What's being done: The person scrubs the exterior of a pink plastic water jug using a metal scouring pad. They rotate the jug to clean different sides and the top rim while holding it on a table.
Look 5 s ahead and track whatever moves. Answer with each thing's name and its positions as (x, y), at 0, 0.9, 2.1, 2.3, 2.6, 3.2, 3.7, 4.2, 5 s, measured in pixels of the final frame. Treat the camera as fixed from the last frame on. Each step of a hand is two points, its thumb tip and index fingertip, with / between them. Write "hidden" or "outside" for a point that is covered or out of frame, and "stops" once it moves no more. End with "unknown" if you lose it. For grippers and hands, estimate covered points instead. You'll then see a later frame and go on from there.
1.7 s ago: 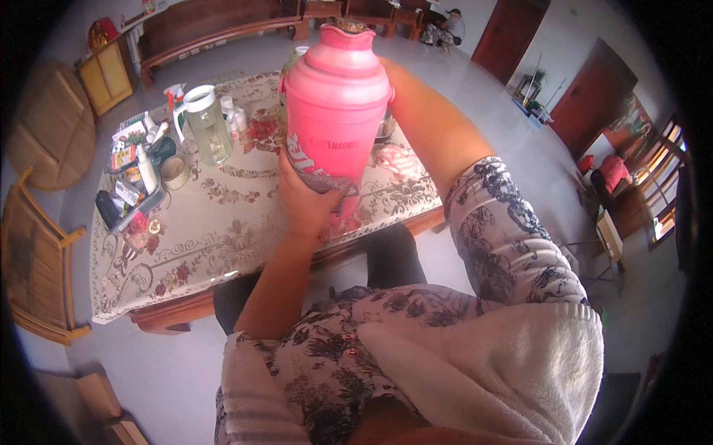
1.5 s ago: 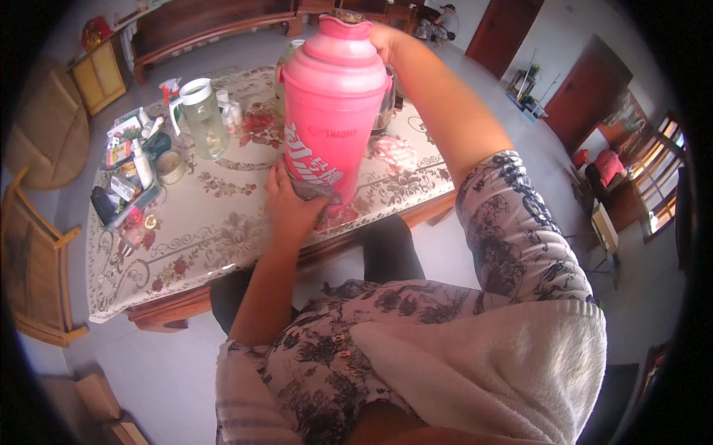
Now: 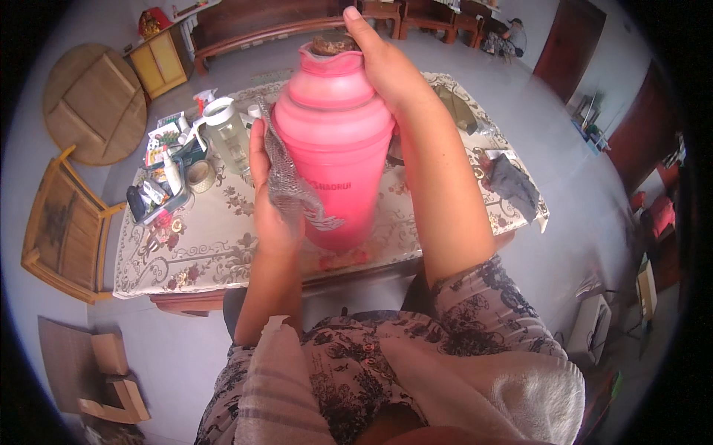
metal mesh scouring pad: (290, 184) (322, 176) (317, 177) (316, 177) (314, 180) (326, 176) (320, 178) (312, 184) (272, 172)
left hand: (274, 161)/(258, 120) (322, 168)/(267, 127) (316, 168)/(273, 132) (306, 167)/(274, 127) (309, 166)/(280, 127) (331, 168)/(259, 131) (321, 164)/(259, 125) (307, 174)/(254, 130) (262, 161)/(240, 134)
right hand: (350, 8)/(333, 41) (345, 16)/(319, 55) (345, 15)/(317, 54) (347, 14)/(317, 54) (347, 15)/(320, 53) (336, 19)/(310, 57) (326, 16)/(309, 54) (328, 18)/(309, 57) (326, 22)/(305, 53)

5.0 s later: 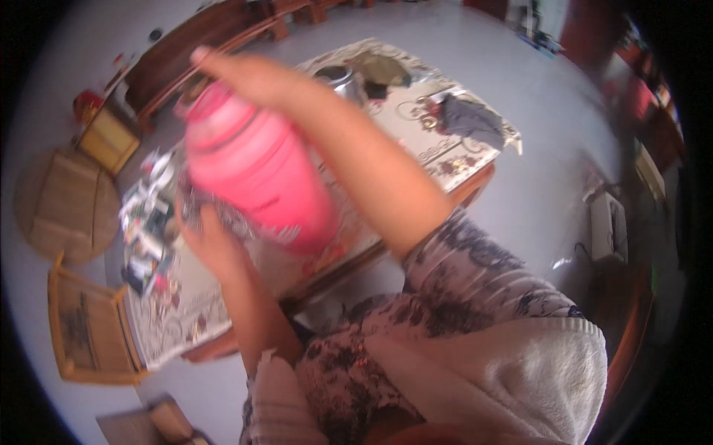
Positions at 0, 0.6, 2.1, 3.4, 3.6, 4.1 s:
pink plastic thermos jug: (258, 167) (250, 184) (260, 176) (255, 175) (251, 171) (245, 176)
metal mesh scouring pad: (217, 211) (261, 245) (297, 115) (314, 127) (311, 108) (276, 169)
left hand: (203, 206)/(177, 191) (252, 249)/(243, 236) (226, 95)/(199, 101) (227, 99)/(225, 84) (231, 97)/(230, 80) (223, 96)/(231, 77)
right hand: (195, 62)/(198, 95) (308, 218)/(301, 213) (287, 104)/(285, 104) (290, 98)/(294, 96) (290, 85)/(290, 85) (273, 170)/(271, 152)

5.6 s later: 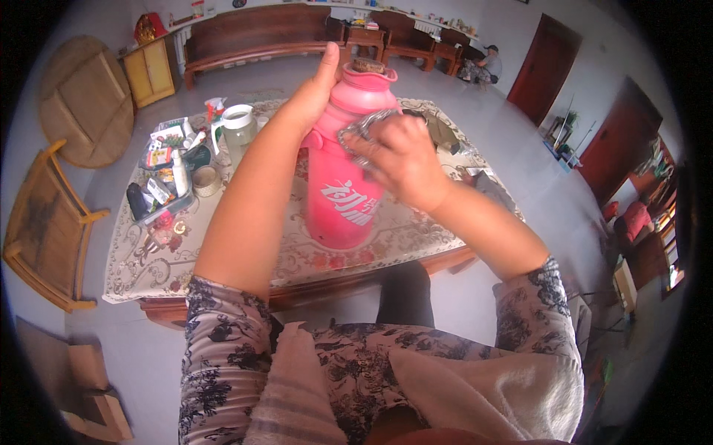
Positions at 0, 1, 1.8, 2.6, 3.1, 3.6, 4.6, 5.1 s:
pink plastic thermos jug: (348, 156) (350, 157) (338, 139) (347, 146) (331, 160) (336, 143) (350, 156) (348, 160)
metal mesh scouring pad: (362, 133) (403, 135) hidden (361, 154) (365, 146) (354, 147) (377, 154) (377, 154)
left hand: (326, 42)/(376, 74) (318, 49)/(344, 71) (290, 55)/(295, 73) (337, 89)/(339, 74) (332, 83)/(320, 73) (334, 80)/(320, 76) (363, 89)/(342, 78) (367, 89)/(338, 81)
right hand: (373, 169)/(356, 142) (394, 129)/(400, 117) (317, 164)/(332, 142) (348, 162)/(366, 145) (353, 149)/(371, 134) (343, 151)/(365, 134) (362, 164)/(380, 140) (365, 160)/(384, 138)

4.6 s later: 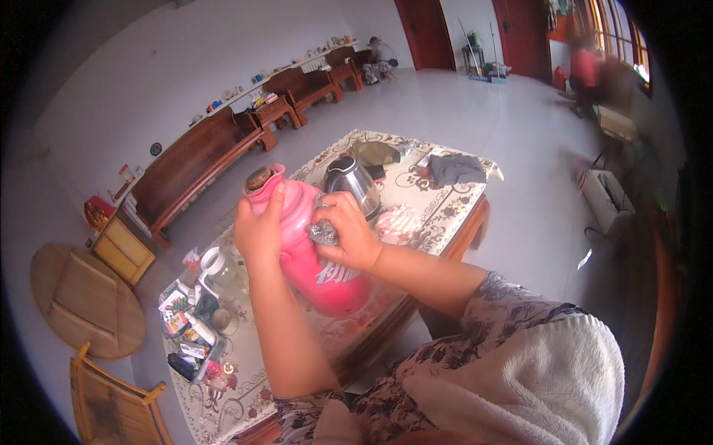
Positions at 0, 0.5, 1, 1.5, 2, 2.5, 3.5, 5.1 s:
metal mesh scouring pad: (323, 229) (323, 229) (331, 231) (308, 227) (297, 249) (297, 246) (317, 232) (320, 216)
left hand: (278, 188)/(260, 188) (279, 187)/(259, 193) (283, 182)/(263, 186) (268, 194)/(252, 194) (275, 189)/(258, 185) (264, 185)/(262, 185) (261, 196)/(256, 193) (254, 196)/(256, 194)
right hand: (320, 244)/(316, 218) (319, 239)/(318, 215) (329, 256)/(321, 216) (322, 245)/(310, 230) (312, 257)/(296, 239) (308, 254)/(293, 237) (331, 238)/(310, 225) (314, 226)/(312, 203)

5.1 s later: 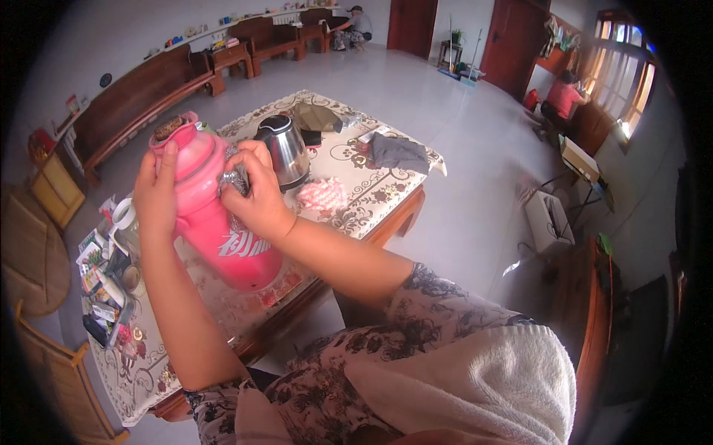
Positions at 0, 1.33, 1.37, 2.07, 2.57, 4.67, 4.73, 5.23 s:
metal mesh scouring pad: (234, 178) (257, 150) (246, 157) (239, 182) (242, 195) (242, 203) (247, 197) (253, 154)
left hand: (167, 145)/(172, 143) (176, 135)/(173, 142) (174, 136)/(171, 143) (159, 138)/(170, 143) (156, 139)/(157, 140) (174, 138)/(178, 142) (177, 137)/(181, 141) (184, 136)/(179, 140)
right hand: (225, 188)/(228, 162) (238, 131)/(232, 143) (239, 133)/(232, 144) (244, 191)/(233, 178) (242, 172)/(230, 185) (220, 171)/(211, 164) (226, 167)/(216, 161) (234, 136)/(228, 144)

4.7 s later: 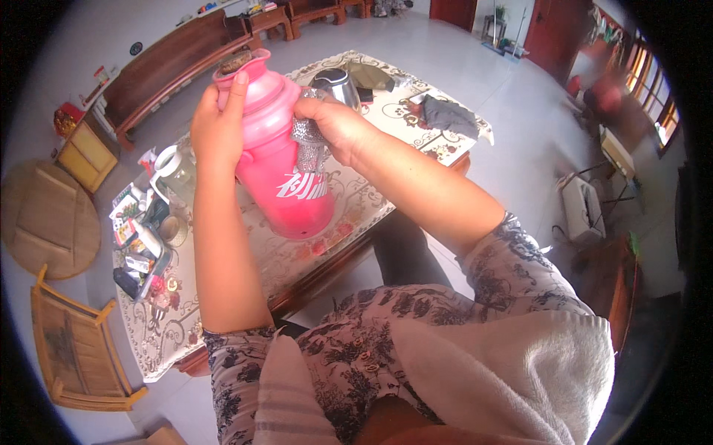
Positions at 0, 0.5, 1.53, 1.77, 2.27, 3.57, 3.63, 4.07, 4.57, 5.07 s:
pink plastic thermos jug: (276, 150) (280, 149) (274, 154) (276, 154) (274, 150) (272, 154) (274, 153) (270, 157) (258, 131) (263, 115)
metal mesh scouring pad: (310, 139) (314, 101) (311, 130) (296, 143) (306, 134) (298, 128) (301, 127) (263, 154) (268, 147) (274, 155)
left hand: (240, 76)/(239, 84) (246, 76)/(237, 82) (202, 82)/(225, 88) (207, 80)/(229, 87) (207, 82)/(227, 85) (205, 85)/(226, 84) (206, 85)/(226, 84) (206, 84)/(228, 81) (228, 90)/(230, 85) (232, 97)/(226, 89)
right hand: (291, 107)/(278, 103) (294, 82)/(287, 89) (291, 86)/(274, 98) (282, 120)/(302, 91) (302, 102)/(297, 80) (285, 119)/(285, 103) (294, 115)/(294, 98) (265, 144)/(261, 128) (257, 154)/(262, 130) (261, 161)/(264, 136)

